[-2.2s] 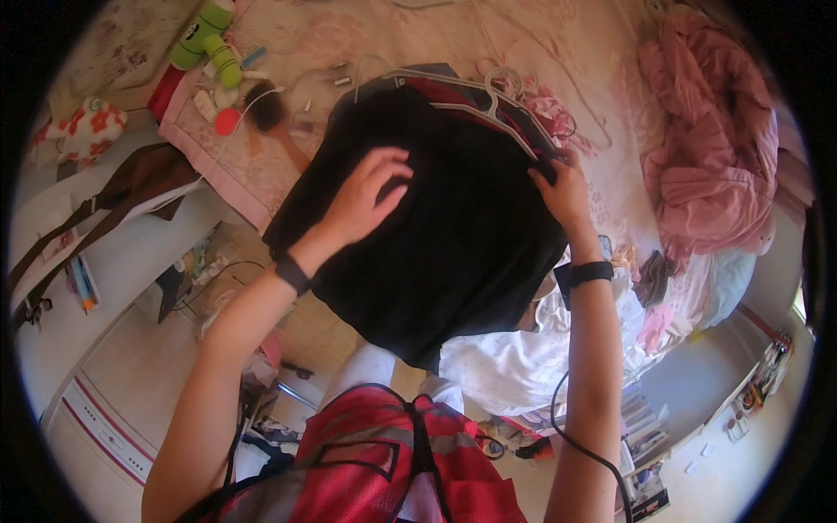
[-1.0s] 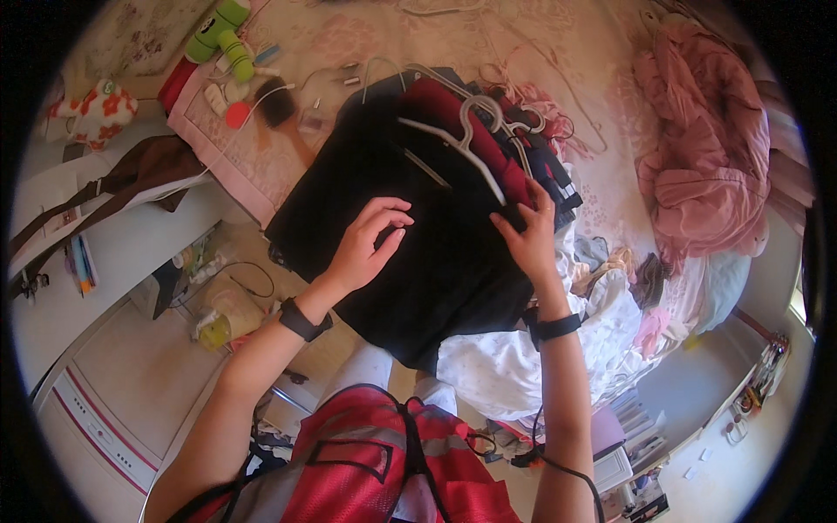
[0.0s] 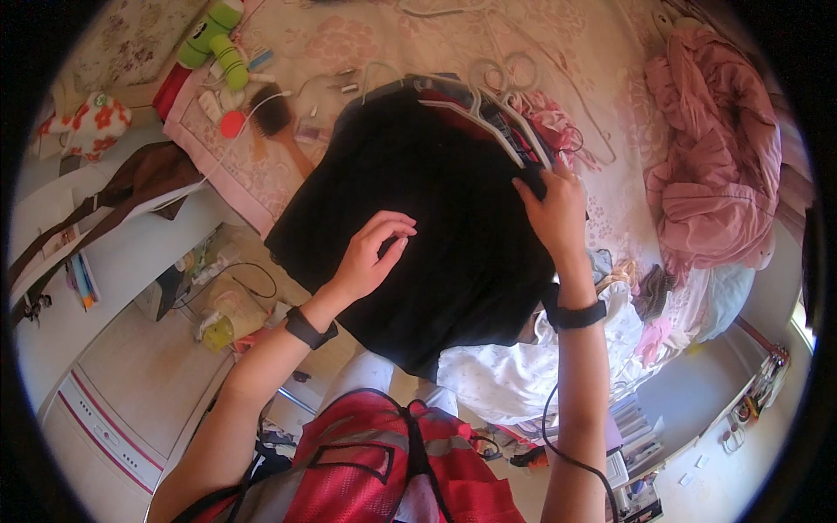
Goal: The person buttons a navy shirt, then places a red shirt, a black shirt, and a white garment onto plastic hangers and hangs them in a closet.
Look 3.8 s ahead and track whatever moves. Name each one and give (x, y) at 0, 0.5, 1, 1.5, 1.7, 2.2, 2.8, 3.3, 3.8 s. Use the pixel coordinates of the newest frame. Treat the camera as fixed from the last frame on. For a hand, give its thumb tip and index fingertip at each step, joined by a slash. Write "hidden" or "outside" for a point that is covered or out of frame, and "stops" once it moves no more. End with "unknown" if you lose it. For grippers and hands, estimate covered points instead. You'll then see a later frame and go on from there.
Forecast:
black shirt on a hanger: (421, 229) (384, 259) (347, 449) outside outside outside outside outside outside
red shirt on a hanger: (468, 120) (369, 249) outside hidden hidden hidden outside (231, 522) (219, 522)
left hand: (402, 240)/(409, 235) (381, 268)/(386, 262) (238, 450)/(184, 445) (275, 511)/(250, 518) (290, 517)/(267, 519) outside outside outside outside
right hand: (520, 184)/(540, 180) (503, 298)/(526, 287) (481, 502)/(502, 508) outside outside outside outside outside outside

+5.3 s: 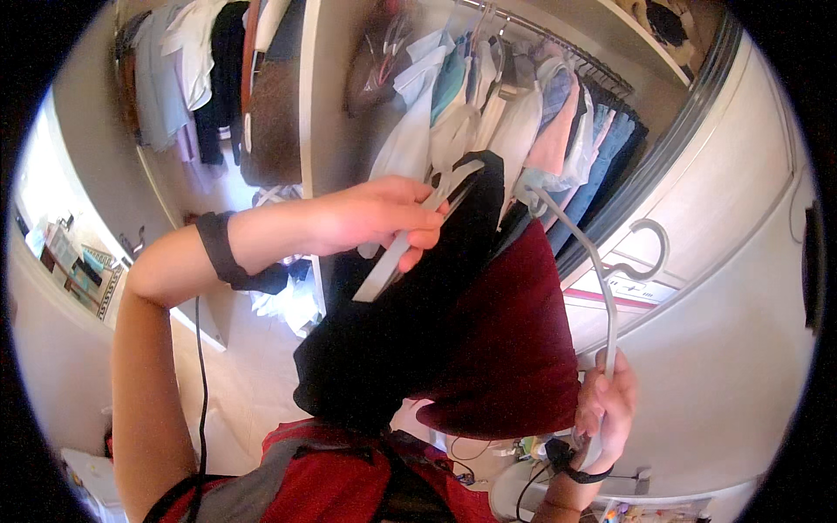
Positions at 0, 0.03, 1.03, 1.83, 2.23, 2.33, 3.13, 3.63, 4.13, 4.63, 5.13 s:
black shirt on a hanger: (392, 314) (390, 306) (440, 216) (450, 203) (397, 188) (389, 187) (391, 174) (409, 187) (453, 197) (489, 182) (462, 175)
red shirt on a hanger: (504, 346) (501, 338) (528, 193) (525, 169) (483, 162) (475, 163) (465, 169) (477, 162) (498, 111) (533, 94) (533, 94)
left hand: (442, 220)/(443, 227) (442, 218)/(445, 225) (508, 149)/(509, 149) (443, 154)/(446, 156) (361, 179)/(368, 178) (351, 184)/(359, 183) (379, 160)/(383, 170) (346, 167)/(353, 180) (399, 179)/(393, 204) (496, 113)/(495, 129) (495, 74)/(505, 90)
right hand: (602, 370)/(599, 360) (596, 361)/(594, 354) (562, 208)/(558, 199) (533, 151)/(528, 144) (524, 74)/(522, 83) (517, 61)/(517, 71) (534, 59)/(517, 63) (473, 144)/(486, 140) (423, 174)/(411, 159) (511, 175)/(494, 164) (481, 161)/(482, 154)

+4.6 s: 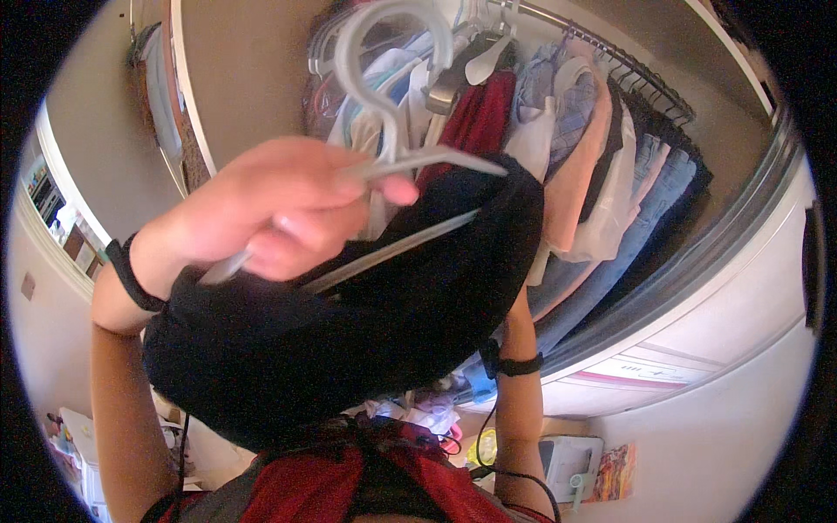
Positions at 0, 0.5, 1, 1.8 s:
black shirt on a hanger: (340, 320) (364, 269) (452, 297) (479, 289)
left hand: (357, 186)/(401, 200) (430, 89)/(462, 114) (568, 149)/(557, 169) (561, 167)/(564, 155)
right hand: (513, 232)/(496, 212) (479, 206)/(488, 194) (518, 220)/(496, 214) (555, 231)/(579, 222)

